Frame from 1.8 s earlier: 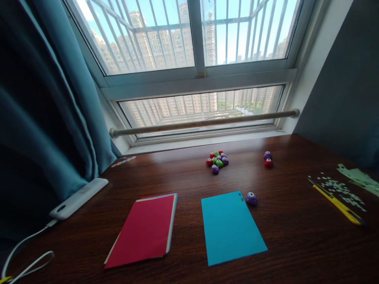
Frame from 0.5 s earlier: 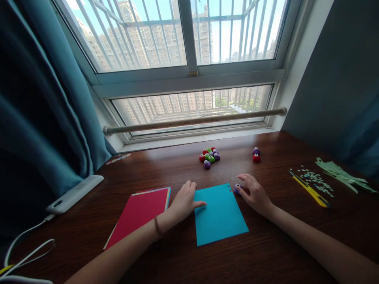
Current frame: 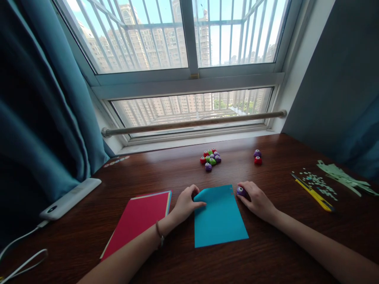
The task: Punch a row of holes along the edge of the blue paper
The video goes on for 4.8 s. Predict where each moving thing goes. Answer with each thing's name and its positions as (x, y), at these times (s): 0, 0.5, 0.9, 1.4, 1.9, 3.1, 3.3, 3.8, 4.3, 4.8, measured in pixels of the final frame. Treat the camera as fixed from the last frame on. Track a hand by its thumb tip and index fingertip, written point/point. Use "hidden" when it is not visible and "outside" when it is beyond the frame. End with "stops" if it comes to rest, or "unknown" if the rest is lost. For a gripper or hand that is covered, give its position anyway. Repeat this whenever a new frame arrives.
left hand: (207, 204)/(200, 196) (202, 191)/(204, 190) (201, 190)/(200, 191) (204, 195)/(200, 194) (203, 191)/(204, 187) (203, 192)/(204, 186) (203, 192)/(203, 186) (203, 193)/(204, 185) stops

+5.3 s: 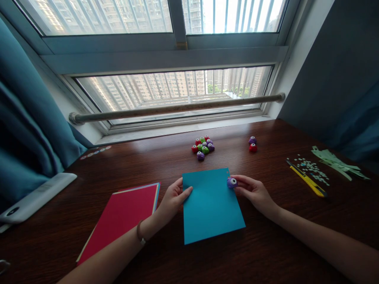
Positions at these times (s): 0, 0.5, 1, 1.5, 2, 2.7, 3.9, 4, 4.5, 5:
blue paper sheet: (211, 204) (210, 203) (213, 209) (214, 211) (216, 222) stops
purple mini paper punch: (232, 182) (232, 183) (230, 190) (230, 189) (231, 191) hidden hidden hidden (230, 189) (245, 164)
left hand: (194, 189)/(195, 179) (194, 190)/(195, 180) (199, 193)/(201, 188) (200, 196)/(197, 195) (199, 190)/(195, 172) (233, 200)/(236, 184) (231, 203)/(236, 183) (231, 203)/(236, 184) (231, 201)/(228, 177) (232, 201)/(226, 176)
right hand: (236, 189)/(231, 177) (235, 190)/(230, 178) (233, 193)/(228, 185) (234, 193)/(228, 184) (231, 199)/(227, 181) (236, 194)/(228, 186) (238, 194)/(229, 185) (238, 194)/(229, 184) (236, 194)/(225, 185) (246, 167)/(246, 160)

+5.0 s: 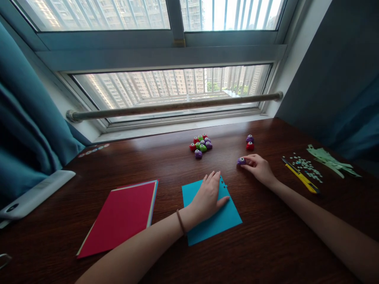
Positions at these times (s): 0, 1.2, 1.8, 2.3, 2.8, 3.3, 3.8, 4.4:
purple mini paper punch: (242, 162) (244, 148) stops
left hand: (228, 198)/(223, 174) (223, 190)/(213, 185) (223, 191)/(220, 184) (227, 193)/(226, 189) (230, 194)/(233, 196) (221, 199)/(225, 205) (223, 206)/(225, 209) (217, 201)/(222, 207)
right hand: (243, 164)/(242, 158) (229, 187)/(228, 187) (229, 185)/(229, 187) (231, 185)/(231, 187) (234, 192)/(233, 190) (230, 200)/(227, 198) stops

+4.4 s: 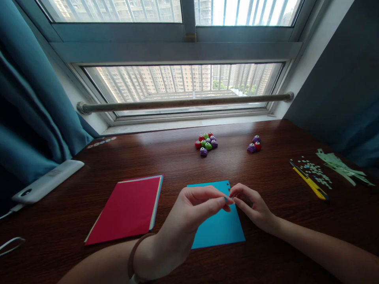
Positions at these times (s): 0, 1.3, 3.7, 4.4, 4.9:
blue paper sheet: (214, 217) (214, 217) (214, 217) (199, 205) (200, 192)
purple mini paper punch: (204, 152) (204, 152) (204, 152) (213, 158) (228, 169)
left hand: (227, 200)/(232, 206) (216, 207)/(231, 199) (210, 227)/(205, 214) (194, 200)/(185, 179) (192, 184)/(185, 168)

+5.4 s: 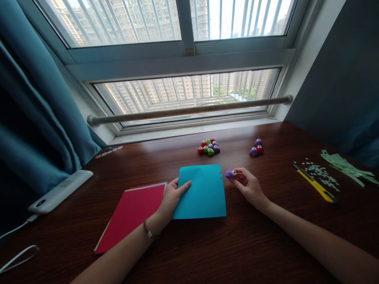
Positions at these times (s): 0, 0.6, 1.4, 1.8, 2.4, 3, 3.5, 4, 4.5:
blue paper sheet: (200, 190) (199, 188) (201, 190) (201, 190) (202, 192) (203, 197) (205, 199) stops
purple mini paper punch: (230, 174) (228, 178) (227, 180) (224, 183) (222, 184) (222, 189) (222, 188) (223, 191) hidden
left hand: (191, 181)/(191, 178) (189, 180)/(188, 176) (191, 182)/(190, 178) (191, 183)/(189, 178) (191, 185)/(190, 180) (202, 201)/(202, 182) (207, 210)/(207, 190) (207, 205)/(209, 184) (223, 197)/(227, 184)
right hand: (231, 180)/(232, 174) (229, 184)/(231, 177) (230, 186)/(228, 179) (230, 187)/(225, 179) (229, 190)/(224, 180) (226, 193)/(222, 185) (226, 193)/(222, 185) (225, 195)/(220, 178) (224, 197)/(218, 186)

